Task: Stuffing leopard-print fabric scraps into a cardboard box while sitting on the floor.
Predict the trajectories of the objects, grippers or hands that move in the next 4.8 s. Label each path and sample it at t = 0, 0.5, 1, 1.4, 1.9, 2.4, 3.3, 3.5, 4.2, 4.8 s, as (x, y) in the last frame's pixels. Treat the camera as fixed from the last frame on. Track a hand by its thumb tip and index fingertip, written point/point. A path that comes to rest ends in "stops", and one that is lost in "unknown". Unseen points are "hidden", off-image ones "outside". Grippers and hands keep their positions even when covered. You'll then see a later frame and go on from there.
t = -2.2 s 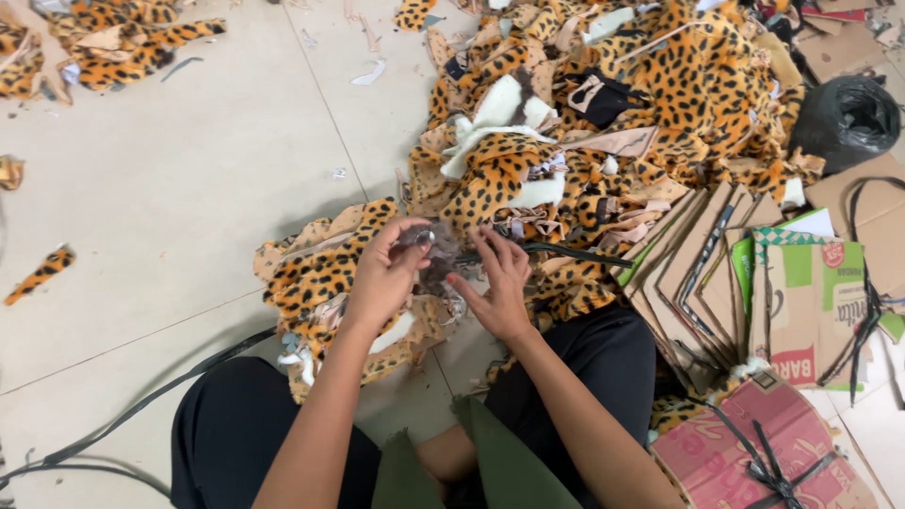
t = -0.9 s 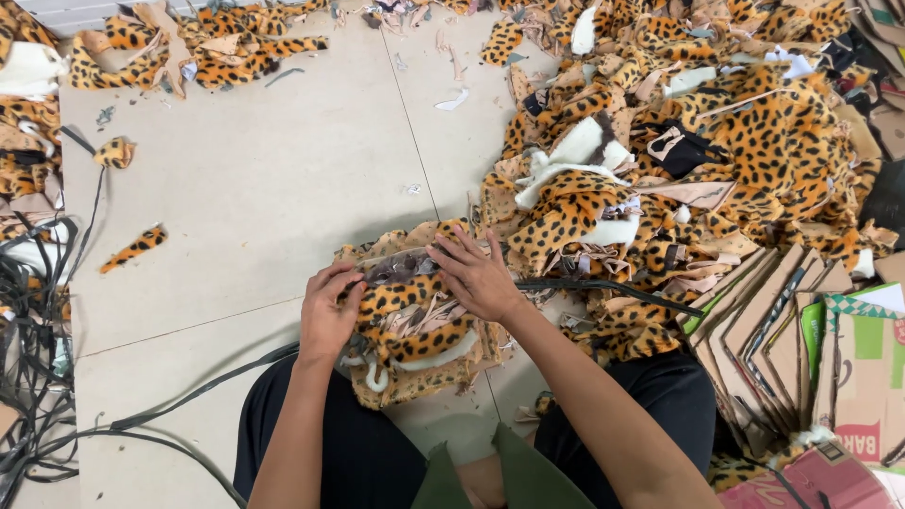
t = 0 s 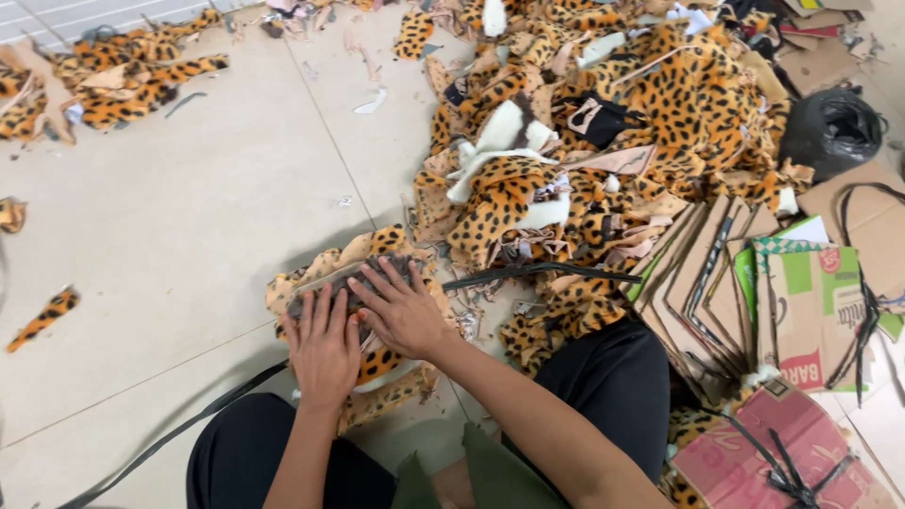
tan and gray fabric scrap: hidden hidden hidden hidden hidden hidden hidden hidden (570, 235) (386, 321)
wide leopard-print fabric piece: (495, 202) (495, 202) (495, 202) (495, 202) (495, 202) (495, 202) (456, 181) (457, 189) stops
white fleece scrap: (543, 213) (543, 213) (543, 213) (543, 213) (543, 213) (543, 213) (475, 192) (477, 205) (466, 233) (466, 233)
left hand: (354, 316)/(344, 290) (486, 294)/(497, 274) (500, 292)/(499, 286) (506, 252)/(498, 254) (479, 269)/(469, 256) (521, 254)/(504, 248) (522, 231)/(515, 212) (528, 235)/(514, 235) (498, 268)/(497, 260) (360, 323)/(366, 312)
right hand: (360, 313)/(350, 282) (536, 284)/(541, 285) (550, 267)/(552, 249) (544, 266)/(545, 238) (534, 264)/(547, 239) (540, 257)/(546, 238) (538, 253)/(541, 230) (538, 255)/(545, 219) (529, 275)/(558, 220) (409, 320)/(384, 272)

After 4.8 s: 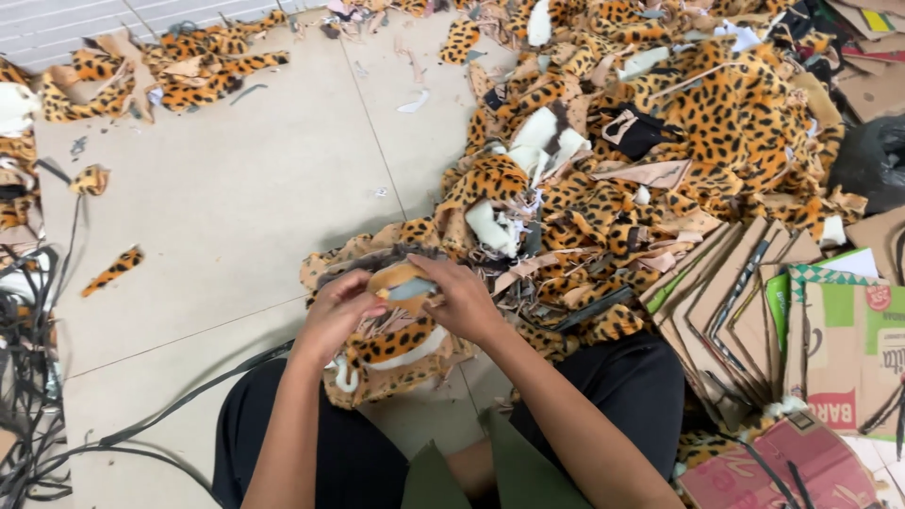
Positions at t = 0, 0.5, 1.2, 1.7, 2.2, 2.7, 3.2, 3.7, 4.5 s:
tan and gray fabric scrap: (403, 284) (375, 294) (390, 287) (381, 290) stops
beige fabric strip: (525, 270) (525, 270) (525, 270) (525, 270) (499, 289) (516, 297) (396, 318) (389, 330) (381, 333)
leopard-print fabric strip: hidden hidden hidden hidden hidden hidden hidden (577, 243) (600, 223)
left hand: (381, 298)/(387, 289) (360, 318)/(355, 299) (374, 333)/(373, 301) (371, 327)/(371, 299) (472, 319)/(485, 305) (533, 311)/(518, 272) (373, 341)/(386, 324) (384, 343)/(389, 324) (577, 233)/(574, 240)
right hand: (428, 303)/(409, 253) (393, 313)/(400, 255) (381, 329)/(373, 290) (403, 312)/(400, 276) (516, 294)/(521, 276) (533, 296)/(522, 289) (424, 320)/(406, 318) (402, 352)/(399, 308) (598, 255)/(596, 269)

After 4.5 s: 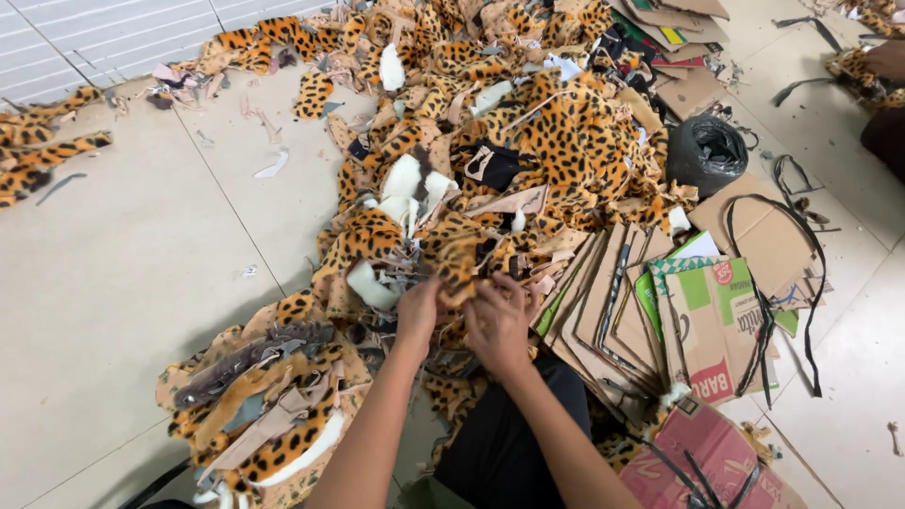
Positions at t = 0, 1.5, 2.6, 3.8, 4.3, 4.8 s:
leopard-print fabric strip: (457, 269) (217, 417) (211, 430) stops
leopard-print fabric scrap: hidden hidden (448, 240) (389, 292) (367, 345) (325, 398)
white fleece scrap: (373, 286) (373, 286) (385, 293) (351, 296) stops
left hand: (444, 278)/(448, 282) (170, 448)/(174, 456) (370, 252)/(376, 241) (359, 302)/(354, 314) (345, 356)/(342, 316) (306, 413)/(291, 405)
right hand: (465, 298)/(468, 312) (244, 407)/(245, 401) (425, 283)/(424, 273) (421, 285)/(404, 285) (398, 325)/(376, 325) (357, 372)/(354, 372)

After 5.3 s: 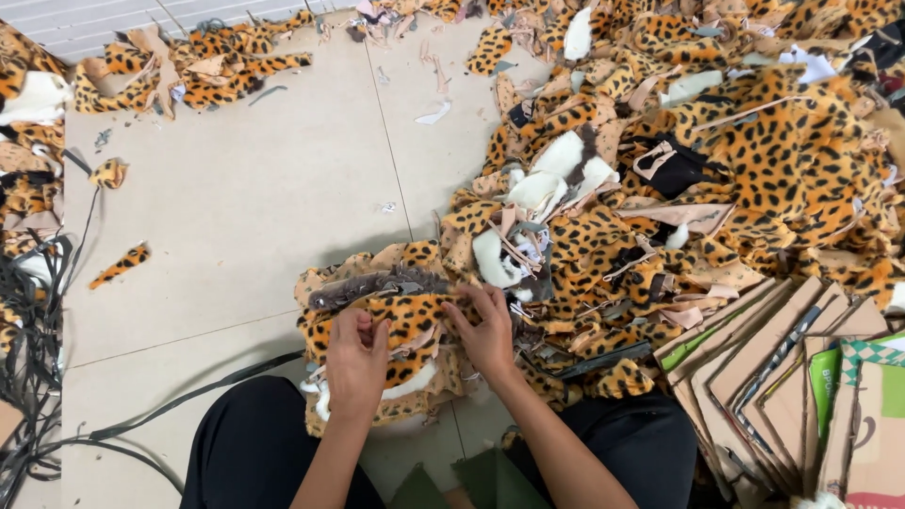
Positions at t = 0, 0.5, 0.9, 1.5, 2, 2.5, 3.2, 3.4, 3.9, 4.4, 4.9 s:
leopard-print fabric scrap: (406, 314) (453, 309) (402, 344) (371, 281) (380, 295) (390, 288) (395, 292) (378, 284) (346, 310) stops
left hand: (381, 323)/(370, 323) (439, 333)/(426, 297) (345, 326)/(338, 324) (296, 319)/(297, 303) (307, 325)/(308, 311) (351, 331)/(348, 299) (371, 334)/(365, 301) (357, 334)/(349, 304) (528, 282)/(540, 276) (575, 234)/(558, 219) (589, 234)/(563, 216)
right hand: (447, 302)/(458, 287) (468, 322)/(466, 282) (410, 383)/(418, 354) (383, 289)/(393, 269) (378, 299)/(387, 281) (356, 333)/(347, 300) (370, 328)/(363, 297) (386, 327)/(381, 293) (602, 270)/(600, 243) (606, 250)/(616, 232) (602, 243)/(604, 233)

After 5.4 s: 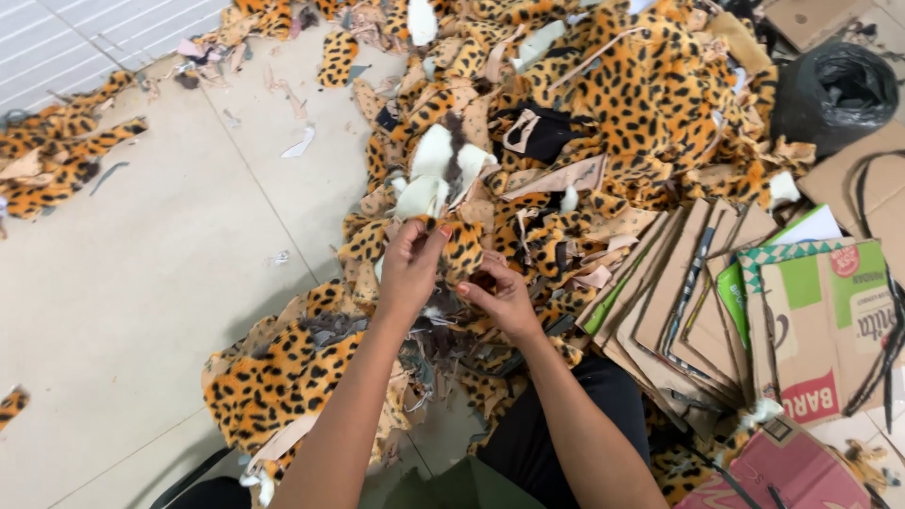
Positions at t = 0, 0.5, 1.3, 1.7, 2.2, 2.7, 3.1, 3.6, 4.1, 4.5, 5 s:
leopard-print fabric scrap: (457, 250) (407, 291) (316, 364) (319, 355) (297, 360) (304, 350) (312, 342) (301, 355) stops
wide leopard-print fabric piece: (362, 242) (362, 242) (362, 242) (362, 242) (362, 242) (362, 242) (362, 242) (362, 242) (377, 246) (409, 332) (409, 384)
small leopard-print fabric scrap: hidden hidden (453, 265) (453, 265) (453, 265) (453, 265) (453, 265) (465, 251) hidden hidden hidden
white fleece scrap: (405, 284) (405, 284) (405, 284) (405, 284) (405, 284) (405, 284) (405, 284) (405, 284) (420, 271) (450, 253) (450, 261)
left hand: (446, 224)/(440, 251) (409, 302)/(388, 309) (270, 387)/(263, 374) (272, 362)/(255, 355) (264, 399)/(260, 377) (295, 402)/(276, 376) (300, 390)/(283, 367) (367, 364)/(356, 340) (390, 296)/(388, 281) (390, 345)/(385, 279) (346, 428)/(348, 374)
right hand: (454, 283)/(457, 268) (433, 370)/(430, 289) (348, 337)/(353, 335) (351, 328)/(361, 321) (285, 402)/(266, 370) (293, 402)/(287, 365) (300, 395)/(297, 358) (448, 305)/(466, 266) (436, 345)/(432, 319) (514, 320)/(493, 265) (458, 374)/(445, 351)

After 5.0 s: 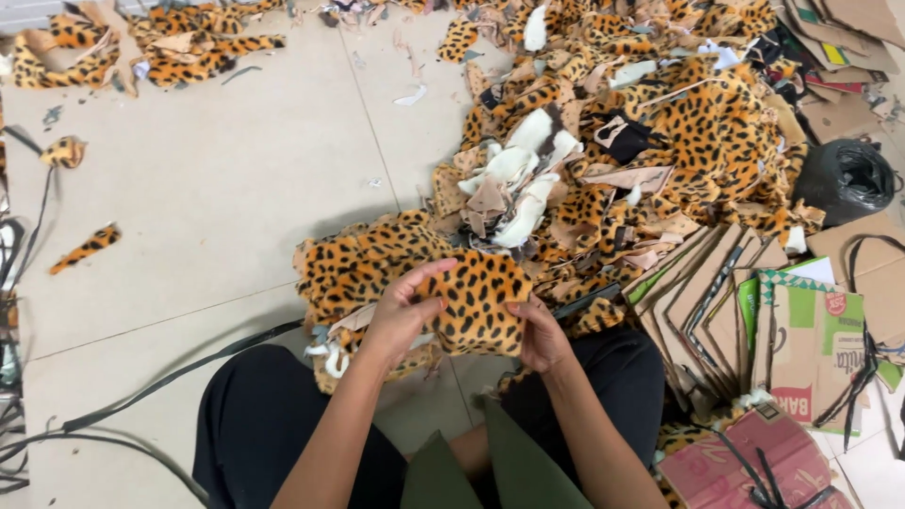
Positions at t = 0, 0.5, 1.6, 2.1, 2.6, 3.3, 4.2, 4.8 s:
wide leopard-print fabric piece: (477, 301) (430, 336) (471, 328) (510, 254) (492, 271) stops
small leopard-print fabric scrap: hidden hidden (581, 223) (596, 209) (420, 334) (348, 389) (348, 411) (353, 350)
left hand: (444, 305)/(456, 260) (398, 372)/(380, 316) (461, 332)/(457, 347) (516, 288)/(504, 256) (410, 342)/(418, 326) (331, 390)/(354, 339) (338, 399)/(325, 404) (337, 358)/(328, 342)
right hand: (512, 309)/(503, 289) (476, 315)/(482, 305) (486, 317)/(490, 305) (573, 242)/(595, 231) (435, 383)/(435, 350) (391, 394)/(385, 383) (383, 391)/(373, 376) (391, 339)/(396, 335)

